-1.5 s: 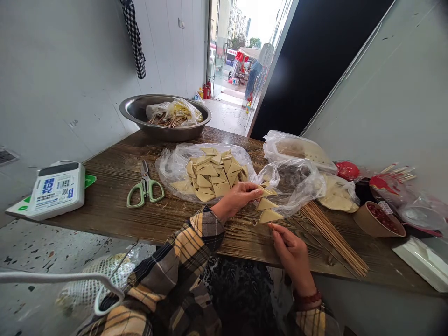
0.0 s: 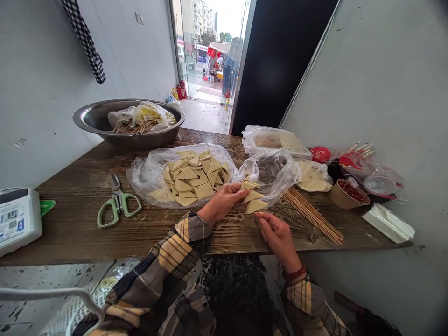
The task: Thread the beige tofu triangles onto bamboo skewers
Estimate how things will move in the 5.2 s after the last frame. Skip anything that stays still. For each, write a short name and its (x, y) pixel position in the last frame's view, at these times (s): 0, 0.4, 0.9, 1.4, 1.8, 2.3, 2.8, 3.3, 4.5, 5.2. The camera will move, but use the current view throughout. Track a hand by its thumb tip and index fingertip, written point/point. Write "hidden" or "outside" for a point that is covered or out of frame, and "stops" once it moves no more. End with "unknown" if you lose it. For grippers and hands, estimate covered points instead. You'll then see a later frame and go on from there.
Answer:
bamboo skewer with tofu triangles: (254, 200) (252, 200) (271, 186) (260, 187) stops
bamboo skewer: hidden hidden hidden hidden hidden hidden (288, 198) (224, 201) (227, 203) (225, 207)
beige tofu triangle: hidden hidden hidden hidden hidden hidden hidden hidden (191, 173) (200, 177)
left hand: (252, 192)/(254, 195) (249, 188)/(249, 194) (242, 188)/(246, 178) (242, 187)/(245, 181) (243, 184)/(243, 178) (233, 180)/(235, 173) (215, 172)/(218, 166) (181, 181)/(180, 172) (196, 175)/(195, 169) (206, 179)/(206, 173)
right hand: (260, 220)/(254, 216) (259, 222)/(254, 218) (273, 195)/(269, 195) (269, 191)/(266, 190) (293, 212)/(292, 210) (291, 217)/(293, 222) (295, 210)/(290, 206) (229, 218)/(227, 218) (233, 217)/(227, 218) (231, 221)/(226, 221)

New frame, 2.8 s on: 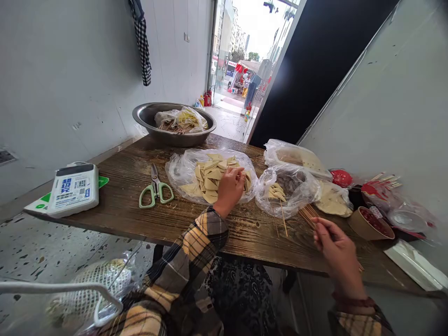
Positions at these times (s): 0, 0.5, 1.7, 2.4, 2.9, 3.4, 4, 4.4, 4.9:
bamboo skewer: (310, 213) (248, 204) stops
beige tofu triangle: hidden hidden (223, 173) (230, 178) (242, 188) (242, 189) (243, 190) (243, 189) (246, 193)
left hand: (243, 176)/(245, 170) (210, 178)/(210, 170) (228, 175)/(225, 170) (237, 180)/(236, 175) (243, 185)/(243, 181) (243, 186)/(239, 184) (243, 188)/(241, 185) (243, 187)/(240, 185) (245, 191)/(243, 189)
right hand: (317, 225)/(311, 221) (252, 220)/(248, 220) (255, 220)/(248, 220) (253, 223)/(248, 222) (252, 226)/(246, 219) stops

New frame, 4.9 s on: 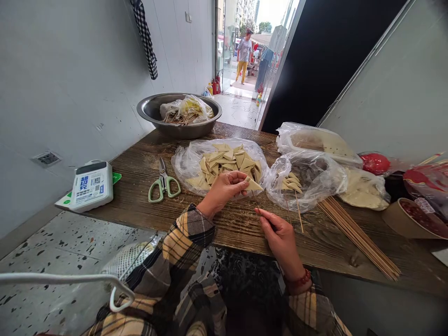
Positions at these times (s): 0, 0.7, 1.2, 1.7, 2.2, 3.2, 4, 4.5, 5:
bamboo skewer: (255, 201) (256, 203) (257, 204) (258, 204) (262, 205) (263, 206) (264, 200) (261, 199) (258, 199)
beige tofu triangle: (253, 186) (253, 187) (255, 191) (258, 195) (263, 202) (265, 203) (264, 201) (262, 201) (259, 202)
beige tofu triangle: hidden hidden hidden hidden hidden hidden hidden (229, 166) (249, 170)
left hand: (252, 184)/(250, 181) (253, 183)/(246, 192) (254, 189)/(249, 196) (258, 193)/(248, 202) (266, 200)/(255, 207) (266, 198)/(261, 205) (224, 179)/(233, 173) (230, 170)/(232, 168) (250, 172)/(249, 167)

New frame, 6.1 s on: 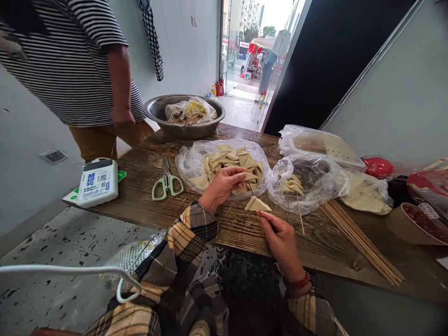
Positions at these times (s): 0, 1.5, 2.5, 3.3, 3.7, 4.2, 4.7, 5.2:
bamboo skewer: (255, 202) (256, 202) (258, 202) (263, 200) (271, 199) (270, 199) (267, 201) (258, 203)
beige tofu triangle: (256, 204) (257, 205) (258, 204) (264, 202) (272, 200) (271, 200) (267, 201) (259, 205)
beige tofu triangle: (249, 176) (252, 183) (256, 185) (261, 190) (271, 187) (270, 187) (265, 189) (255, 193)
left hand: (249, 175)/(249, 173) (255, 183)/(255, 180) (257, 183)/(253, 193) (255, 176)/(256, 179) (237, 172)/(239, 171) (240, 185)/(242, 182) (244, 175)/(242, 174) (237, 172)/(238, 161)
right hand: (261, 220)/(256, 213) (262, 220)/(256, 213) (262, 218)/(256, 214) (267, 215)/(261, 211) (273, 214)/(268, 209) (272, 214)/(267, 209) (270, 216)/(263, 211) (263, 220)/(258, 215)

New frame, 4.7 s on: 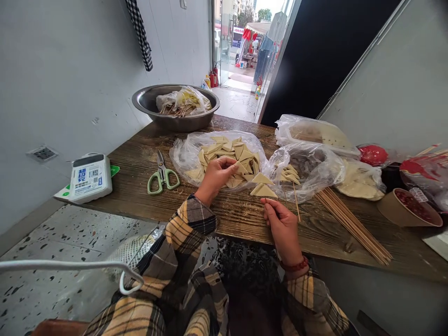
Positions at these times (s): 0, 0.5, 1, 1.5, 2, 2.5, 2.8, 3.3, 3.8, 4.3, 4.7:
bamboo skewer: (263, 190) (254, 193) stops
beige tofu triangle: (263, 191) (255, 195) stops
beige tofu triangle: (261, 179) (252, 184) (251, 183) (252, 183) (251, 183) stops
left hand: (240, 166)/(238, 165) (233, 163)/(233, 152) (234, 163)/(230, 160) (236, 162)/(233, 160) (242, 169)/(240, 155) (242, 166)/(240, 160) (241, 165)/(239, 160) (239, 163)/(241, 160) (242, 166)/(239, 157) (242, 165)/(242, 162) (243, 167)/(242, 163)
right hand: (266, 205)/(260, 201) (260, 209)/(254, 205) stops

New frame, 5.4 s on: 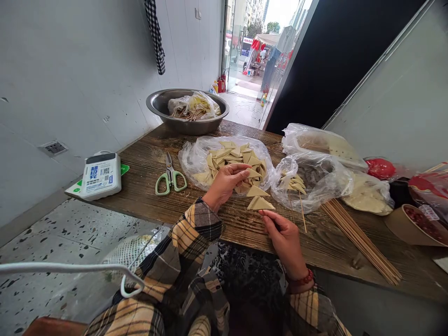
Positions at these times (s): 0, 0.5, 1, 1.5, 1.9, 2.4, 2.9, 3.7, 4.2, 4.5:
bamboo skewer: (258, 199) (259, 198) (260, 197) (261, 198) (261, 198) (259, 195) (260, 196) (262, 198) (267, 194) (265, 195)
beige tofu triangle: (260, 204) (261, 203) (261, 203) (262, 203) (262, 202) (260, 199) (262, 200) (263, 202) (267, 197) (265, 198)
beige tofu triangle: (257, 192) (258, 191) (259, 191) (260, 191) (259, 190) (257, 188) (259, 189) (261, 191) (266, 186) (264, 187)
beige tofu triangle: (253, 174) (255, 176) (257, 180) (259, 180) (260, 181) (257, 177) (259, 179) (261, 181) (263, 177) (262, 177)
left hand: (253, 173)/(251, 169) (257, 176)/(256, 171) (258, 178)/(257, 176) (260, 180)/(259, 179) (261, 176)/(266, 180) (258, 172)/(263, 180) (260, 174)/(266, 181) (262, 177)/(269, 184) (258, 170)/(264, 181) (266, 184)/(264, 187)
right hand: (265, 218)/(259, 213) (265, 216)/(259, 212) (266, 217)/(260, 211) (267, 216)/(261, 211) (266, 216)/(261, 211) (265, 217)/(260, 212) (265, 217)/(261, 212) (266, 214)/(261, 211) (270, 210)/(263, 208) (269, 210)/(263, 207)

